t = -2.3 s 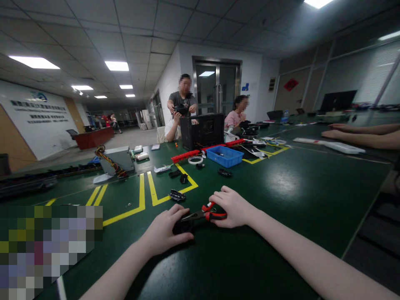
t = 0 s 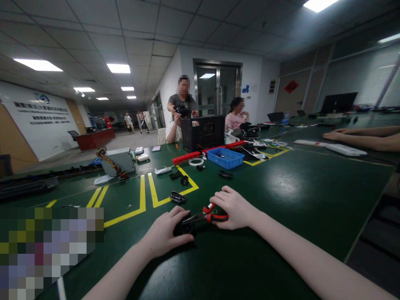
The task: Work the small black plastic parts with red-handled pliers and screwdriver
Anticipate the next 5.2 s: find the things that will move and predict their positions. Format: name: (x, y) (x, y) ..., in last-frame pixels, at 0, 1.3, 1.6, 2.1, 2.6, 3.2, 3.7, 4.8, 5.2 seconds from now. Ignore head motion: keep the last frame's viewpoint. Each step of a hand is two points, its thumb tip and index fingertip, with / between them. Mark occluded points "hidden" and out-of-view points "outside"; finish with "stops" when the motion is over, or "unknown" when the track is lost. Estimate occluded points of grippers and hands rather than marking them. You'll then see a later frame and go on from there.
left hand: (193, 238)/(193, 213) (193, 240)/(193, 213) (193, 240)/(193, 212) (193, 239)/(193, 212) (193, 240)/(192, 212) (193, 240)/(193, 212) (192, 238)/(190, 213) (192, 240)/(187, 222) (192, 239)/(186, 222)
right hand: (214, 221)/(212, 206) (215, 221)/(213, 205) (215, 221)/(212, 206) (215, 221)/(213, 206) (214, 221)/(211, 205) (213, 222)/(211, 206) (214, 214)/(209, 197) (207, 222)/(206, 206) (207, 225)/(205, 209)

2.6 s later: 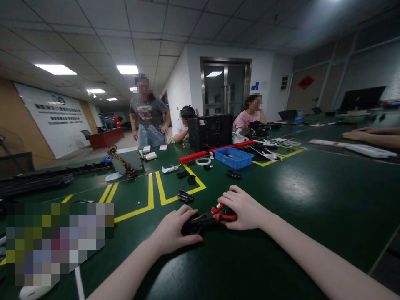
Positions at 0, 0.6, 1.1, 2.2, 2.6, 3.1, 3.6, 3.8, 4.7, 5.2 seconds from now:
red-handled needle-nose pliers: (216, 216) (216, 217) (217, 209) (214, 215) (214, 218) (214, 218) (215, 215) (215, 214) (222, 197) (218, 202)
black plastic housing piece: (191, 227) (191, 227) (191, 226) (191, 226) (190, 227) (188, 226) (192, 225) (192, 222) (198, 220) (200, 218)
left hand: (202, 240)/(201, 212) (202, 240)/(201, 212) (201, 238)/(198, 213) (200, 240)/(195, 222) (200, 239)/(195, 221) (200, 240)/(195, 221) (190, 221)/(195, 217) (188, 221)/(194, 217) (192, 222)/(195, 219) (194, 222)/(197, 220)
right hand: (223, 222)/(220, 206) (222, 224)/(219, 207) (223, 216)/(217, 197) (216, 223)/(215, 207) (216, 226)/(214, 209) (217, 224)/(213, 209) (218, 220)/(213, 207) (218, 220)/(213, 207) (225, 204)/(221, 192) (225, 205)/(215, 196)

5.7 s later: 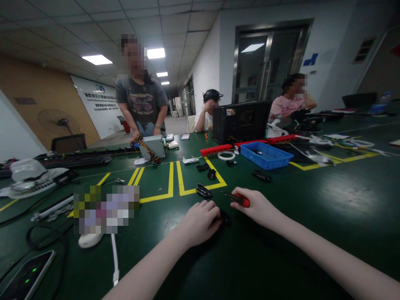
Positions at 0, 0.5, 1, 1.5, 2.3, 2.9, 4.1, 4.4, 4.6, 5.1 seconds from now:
red-handled needle-nose pliers: (239, 199) (238, 202) (238, 204) (239, 207) (235, 213) (235, 213) (236, 217) (237, 212) (242, 211) (241, 211)
black plastic housing piece: (224, 218) (223, 216) (224, 217) (224, 219) (217, 220) (216, 218) (217, 220) (219, 221) stops
left hand: (218, 222)/(217, 220) (217, 220)/(217, 217) (220, 225)/(219, 218) (221, 223)/(223, 218) (221, 224)/(223, 221) (220, 223)/(223, 221) (221, 224)/(224, 223) (221, 226)/(226, 226) (221, 226)/(226, 227) (222, 230)/(226, 211)
right hand: (231, 203)/(233, 201) (235, 204)/(232, 197) (230, 209)/(237, 204) (235, 207)/(239, 204) (237, 203)/(241, 207) (238, 203)/(243, 209) (236, 210)/(245, 215) (240, 205)/(248, 210) stops

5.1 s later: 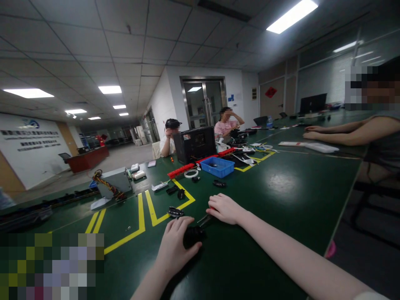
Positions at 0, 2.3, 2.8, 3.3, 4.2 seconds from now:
red-handled needle-nose pliers: (207, 217) (213, 211) (212, 211) (219, 212) (222, 217)
black plastic housing piece: (194, 235) (193, 238) (193, 238) (193, 238) (207, 236)
right hand: (207, 210)/(213, 212) (212, 211)/(213, 210) (212, 212)/(210, 207) (224, 226)/(221, 205) (223, 228)/(226, 207)

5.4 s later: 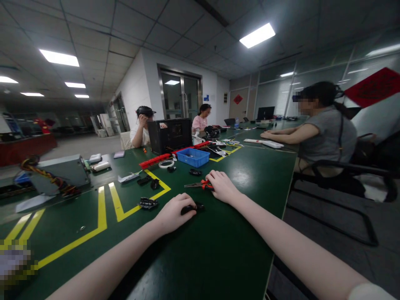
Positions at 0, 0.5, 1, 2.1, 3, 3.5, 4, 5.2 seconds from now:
red-handled needle-nose pliers: (202, 184) (200, 192) (203, 192) (205, 198) stops
black plastic housing piece: (193, 208) (175, 211) (186, 203) (187, 204) (183, 208) stops
left hand: (194, 211)/(196, 209) (177, 215)/(180, 213) (191, 205)/(192, 203) (192, 210)/(193, 207) (188, 218)/(188, 215) stops
right hand: (211, 188)/(206, 181) (209, 192)/(199, 183) (209, 193)/(204, 186) (207, 188)/(210, 193) stops

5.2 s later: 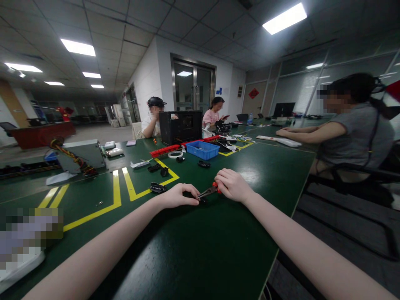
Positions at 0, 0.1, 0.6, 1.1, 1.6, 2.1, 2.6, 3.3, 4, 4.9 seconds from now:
black plastic housing piece: (194, 197) (194, 196) (194, 197) (194, 197) (191, 199) (191, 199) (191, 199) (194, 198) (188, 205) (188, 204)
left hand: (199, 204)/(198, 202) (200, 204)/(198, 202) (200, 204)/(198, 202) (199, 205)/(197, 202) (197, 208)/(196, 206) (198, 208)/(196, 204) (199, 206)/(196, 204) (201, 206)/(198, 203) (196, 213)/(193, 209) (196, 213)/(193, 209)
right hand: (216, 181)/(217, 185) (216, 181)/(217, 185) (216, 182)/(217, 185) (216, 181)/(218, 186) (213, 184)/(215, 188) (212, 184)/(215, 189) (212, 184)/(215, 189) (215, 184)/(217, 188) (212, 184)/(214, 188) (210, 187)/(212, 190)

